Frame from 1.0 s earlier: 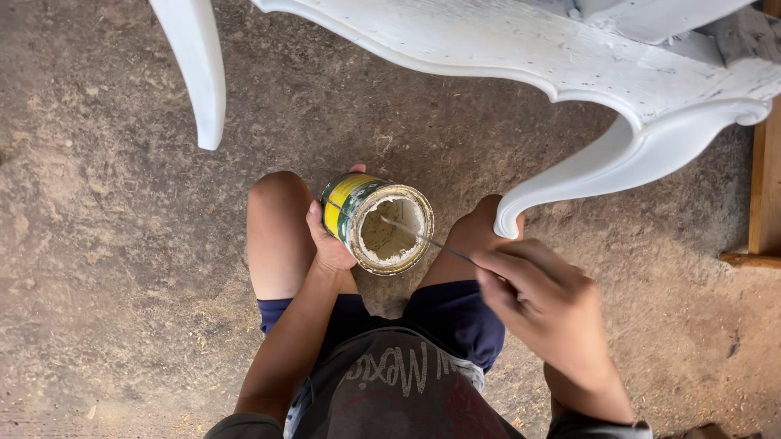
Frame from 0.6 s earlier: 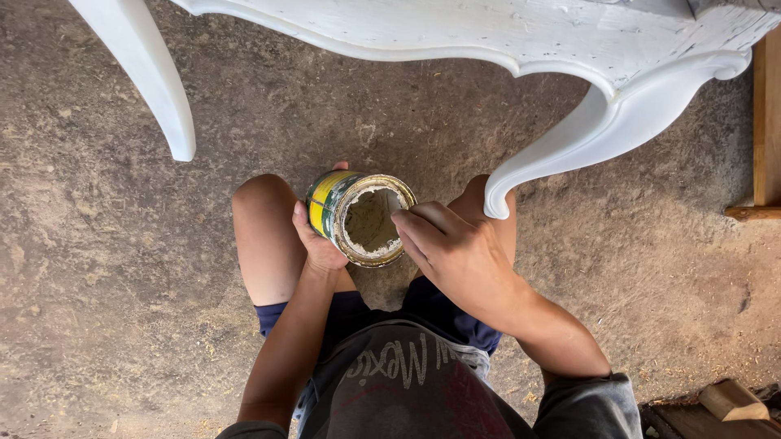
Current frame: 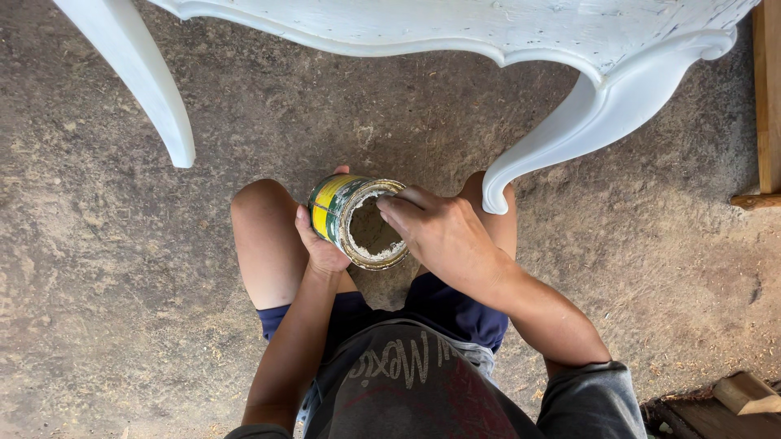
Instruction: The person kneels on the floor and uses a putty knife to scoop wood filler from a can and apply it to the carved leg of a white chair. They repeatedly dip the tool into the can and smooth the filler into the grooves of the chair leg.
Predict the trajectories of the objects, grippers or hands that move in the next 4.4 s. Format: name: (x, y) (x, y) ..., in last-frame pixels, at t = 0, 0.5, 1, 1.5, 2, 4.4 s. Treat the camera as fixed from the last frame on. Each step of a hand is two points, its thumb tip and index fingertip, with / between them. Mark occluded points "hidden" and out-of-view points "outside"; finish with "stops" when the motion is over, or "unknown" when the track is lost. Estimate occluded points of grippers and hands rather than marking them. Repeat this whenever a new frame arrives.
yellow and green can of wood filler: (360, 219) (356, 211) (384, 201) (372, 168) (353, 199) (353, 199)
putty knife with dark handle: (425, 211) (450, 214) (411, 146) (401, 126) (382, 127) (582, 268)
round metal can lid: hidden hidden hidden (319, 167) (342, 163) (376, 244)
left hand: (295, 206)/(343, 169) (291, 194)/(350, 167) (323, 183)/(346, 165) (327, 158)/(316, 149) (353, 162)/(328, 142) unknown
right hand: (390, 221)/(383, 202) (493, 207)/(487, 195) (417, 187)/(413, 173) (394, 152)/(396, 150) (380, 144)/(381, 151) (574, 263)/(590, 259)

